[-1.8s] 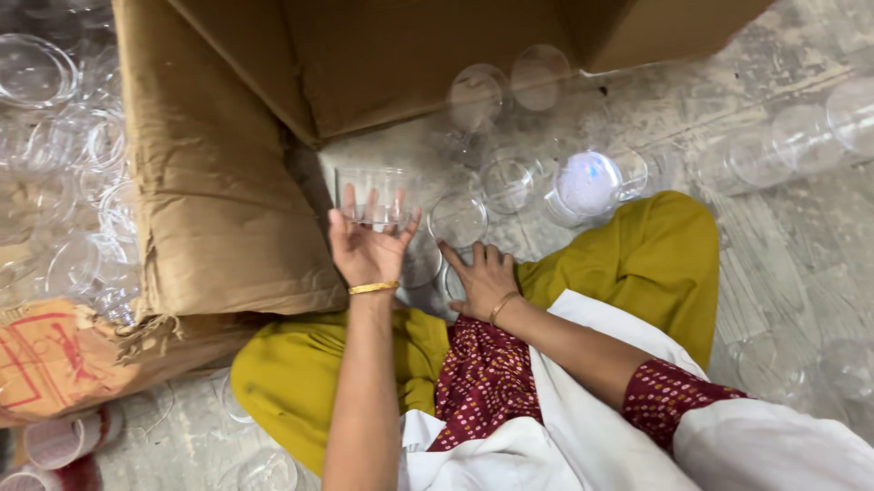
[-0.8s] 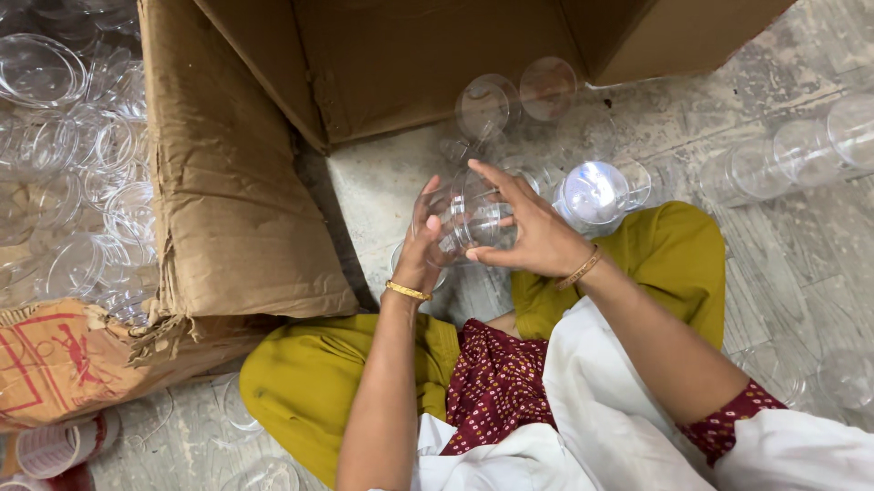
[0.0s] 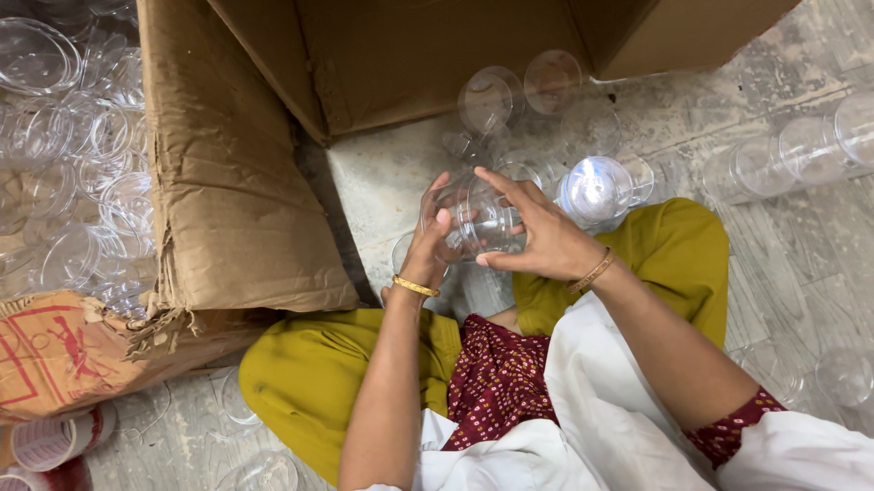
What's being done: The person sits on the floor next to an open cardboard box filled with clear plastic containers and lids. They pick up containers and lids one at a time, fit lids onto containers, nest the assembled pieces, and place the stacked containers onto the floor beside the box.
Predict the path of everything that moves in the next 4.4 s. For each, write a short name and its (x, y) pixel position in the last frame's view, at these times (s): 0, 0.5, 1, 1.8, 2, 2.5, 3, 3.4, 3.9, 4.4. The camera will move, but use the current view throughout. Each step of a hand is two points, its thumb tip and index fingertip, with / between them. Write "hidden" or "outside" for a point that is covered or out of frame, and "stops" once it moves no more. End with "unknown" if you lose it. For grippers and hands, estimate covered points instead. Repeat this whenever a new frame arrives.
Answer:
clear plastic container: (471, 218) (507, 203) outside hidden hidden hidden hidden hidden hidden hidden
clear round lid: (497, 218) (532, 201) outside hidden hidden hidden hidden hidden hidden hidden
tall stack of clear containers: (803, 153) (803, 153) (803, 153) (803, 153) (803, 153) outside (835, 39) (807, 24) hidden hidden
clear plastic container: hidden hidden (503, 192) (456, 224) (404, 250) (379, 214) (389, 223) (408, 226) (459, 223) (508, 222)
left hand: (443, 214)/(444, 175) (451, 209)/(453, 167) (507, 229)/(506, 194) (453, 232)/(447, 229) (388, 234)/(388, 238) (369, 237)/(366, 242) (388, 252)/(382, 253) (400, 252)/(391, 253) (476, 254)/(458, 245) (245, 218)/(237, 200)
right hand: (483, 266)/(480, 170) (511, 238)/(541, 154) outside outside (804, 201)/(862, 191) (721, 165)/(780, 164) (794, 92)/(831, 86) (778, 70)/(798, 62) (597, 200)/(589, 159) (520, 255)/(517, 242)

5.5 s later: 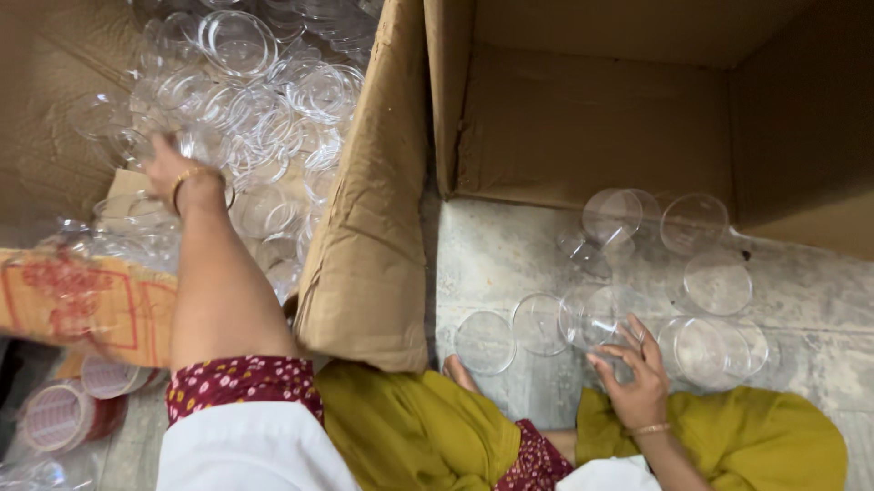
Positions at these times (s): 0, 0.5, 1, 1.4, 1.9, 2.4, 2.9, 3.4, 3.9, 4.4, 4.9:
clear plastic container: (595, 316) (635, 325) (550, 348) (505, 312) (532, 337) (549, 349) (554, 356) (558, 355) (561, 359) (714, 319) (822, 340)
clear round lid: hidden hidden hidden (590, 356) (565, 364) (584, 367) (589, 374) (595, 372) (595, 375) (748, 329) (842, 341)
left hand: (194, 161)/(175, 133) (481, 324)/(498, 260) (516, 340)/(493, 271) (449, 298)/(477, 252) (485, 299)/(506, 268) (510, 308)/(526, 283) (514, 312)/(530, 289) (519, 311)/(531, 291) (523, 314)/(535, 293) (507, 312)/(510, 275) (503, 312)/(509, 288)
right hand: (594, 360)/(602, 348) (619, 351)/(629, 344) (548, 360)/(549, 343) (570, 373)/(582, 303) (533, 374)/(567, 336) (540, 384)/(568, 294) (547, 395)/(567, 304) (552, 389)/(580, 304) (552, 391)/(577, 306) (675, 335)/(745, 287) (775, 329)/(823, 317)

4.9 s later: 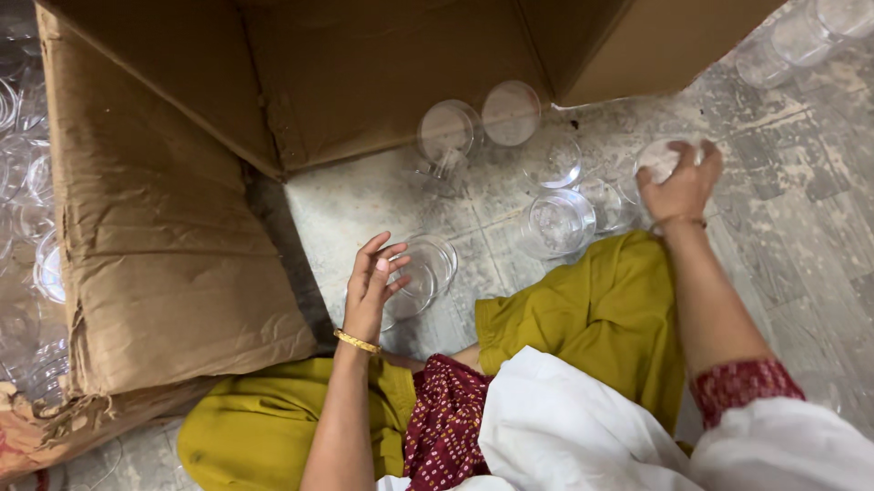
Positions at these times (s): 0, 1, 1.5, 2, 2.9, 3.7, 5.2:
clear round lid: (672, 164) (658, 180) (658, 180) (658, 180) (658, 180) hidden hidden
clear plastic container: (511, 113) (351, 260) (404, 259) (416, 268) (423, 276) (677, 153) (689, 161)
clear round lid: (427, 263) (414, 273) (431, 252) (439, 265) (445, 275) (690, 147) (705, 153)
clear plastic container: (559, 224) (559, 224) (559, 224) (559, 224) (559, 224) (520, 236) (408, 301)
left hand: (383, 260)/(386, 236) (318, 262)/(309, 230) (368, 256)/(369, 222) (387, 258)/(393, 230) (404, 267)/(403, 237) (538, 270)/(534, 201) (431, 300)/(382, 257)
right hand: (631, 177)/(662, 151) (415, 287)/(399, 233) (429, 294)/(423, 215) (424, 310)/(409, 229) (432, 317)/(426, 231) (659, 174)/(694, 117) (545, 149)/(541, 161)

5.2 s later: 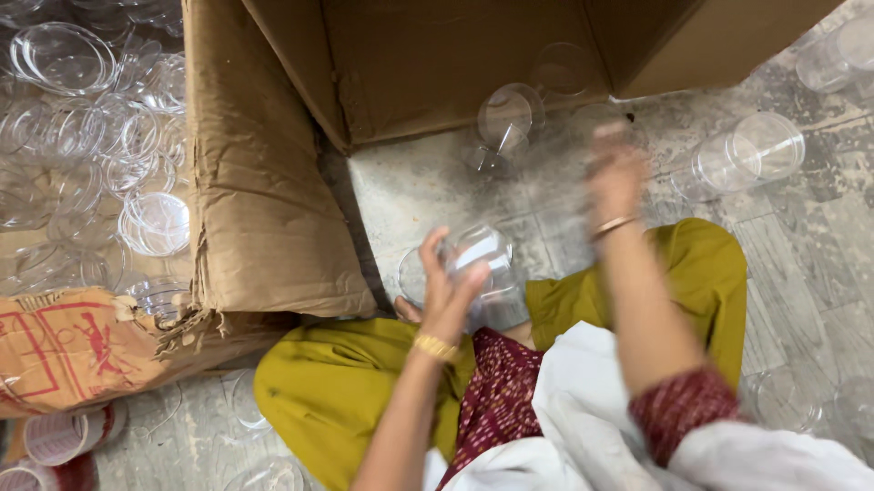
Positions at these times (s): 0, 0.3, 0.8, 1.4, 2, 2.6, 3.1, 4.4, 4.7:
clear plastic container: (478, 262) (457, 224) (361, 176) (361, 176) (361, 176) (364, 182) (478, 256) (492, 256) (506, 253)
clear round lid: (594, 170) (591, 195) (532, 254) (537, 274) hidden hidden hidden hidden hidden
clear round lid: (483, 252) (483, 252) hidden hidden (485, 263) (502, 263) (516, 256) (516, 256) (530, 252)
left hand: (494, 267)/(442, 228) (477, 229)/(416, 192) (496, 239)/(493, 204) (552, 266)/(503, 206) outside (389, 211)/(374, 201) (477, 248)/(432, 200) (463, 238)/(467, 226) (478, 256)/(473, 219)
right hand: (603, 138)/(597, 150) (658, 145)/(615, 174) (584, 231)/(575, 253) (584, 249)/(563, 249) (496, 296)/(460, 253) (511, 312)/(488, 237) (501, 297)/(496, 217) (497, 292)/(495, 215) (529, 259)/(535, 212)

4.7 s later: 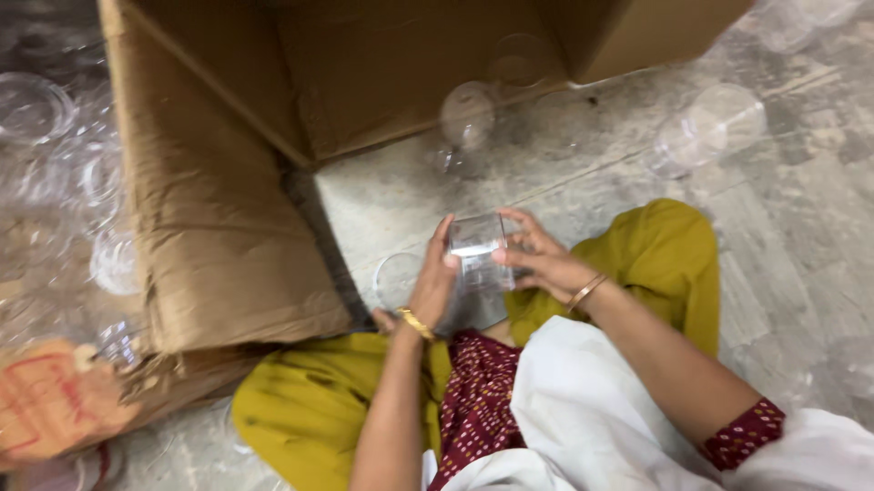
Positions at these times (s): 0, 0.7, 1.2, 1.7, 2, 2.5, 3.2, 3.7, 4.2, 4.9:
clear plastic container: (478, 252) (739, 98) (745, 96) (757, 96) stops
clear round lid: (501, 250) (752, 91) (759, 87) (772, 90) stops
clear plastic container: (455, 160) (455, 160) (455, 160) (464, 160) (458, 170) (412, 261) (427, 238) (449, 247) (454, 252) (543, 199)
clear round lid: (400, 281) (410, 286) (428, 273) (535, 220) (532, 214) (524, 223) (505, 209) (473, 244) (477, 249) (559, 195)
left hand: (452, 258)/(445, 221) (383, 284)/(376, 272) (446, 298)/(423, 245) (482, 167)/(439, 147) (476, 182)/(431, 141) (371, 262)/(374, 231) (385, 235)/(395, 210) (424, 236)/(426, 207) (428, 237)/(434, 211) (421, 240)/(413, 210)
right hand: (502, 256)/(507, 207) (715, 126)/(764, 67) (718, 116)/(762, 69) (516, 244)/(534, 198) (514, 247)/(538, 223) (521, 243)/(511, 195) (492, 245)/(493, 171) (464, 286)/(444, 206) (468, 291)/(450, 212) (525, 226)/(561, 151)

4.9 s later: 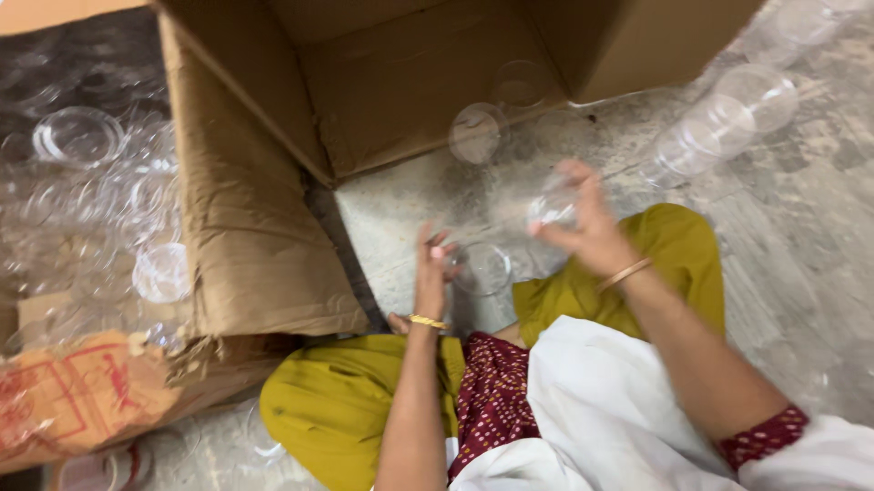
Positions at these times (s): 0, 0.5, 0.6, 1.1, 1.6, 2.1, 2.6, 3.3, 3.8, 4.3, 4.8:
clear plastic container: (549, 205) (781, 72) (776, 70) (775, 72) (801, 73) hidden hidden hidden hidden hidden hidden
clear round lid: (564, 200) (797, 65) (791, 65) (788, 67) (814, 65) hidden hidden hidden hidden hidden hidden
clear plastic container: (565, 138) (565, 138) (565, 138) (565, 138) (563, 135) (526, 236) (437, 230) (485, 237) (483, 241) (477, 255) (480, 259)
clear round lid: (482, 269) (482, 269) (482, 269) (482, 269) (482, 269) (482, 269) (502, 258) (494, 247) (485, 246) (481, 255) (480, 262)
left hand: (434, 248)/(426, 222) (428, 249)/(428, 233) (428, 250)/(431, 235) (431, 250)/(438, 237) (434, 253)/(443, 241) (464, 242)/(459, 232) (426, 223)/(402, 229) (492, 247)/(457, 213) (456, 241)/(453, 219) (453, 250)/(451, 225) (462, 252)/(456, 224)
right hand: (533, 231)/(564, 161) (752, 102)/(808, 58) (750, 99)/(801, 60) (746, 101)/(797, 65) (539, 171)/(552, 116) (544, 199)/(535, 204) (512, 219)/(505, 214) (512, 247)/(519, 229) (498, 272)/(488, 198) (485, 282)/(477, 205) (489, 290)/(473, 219)

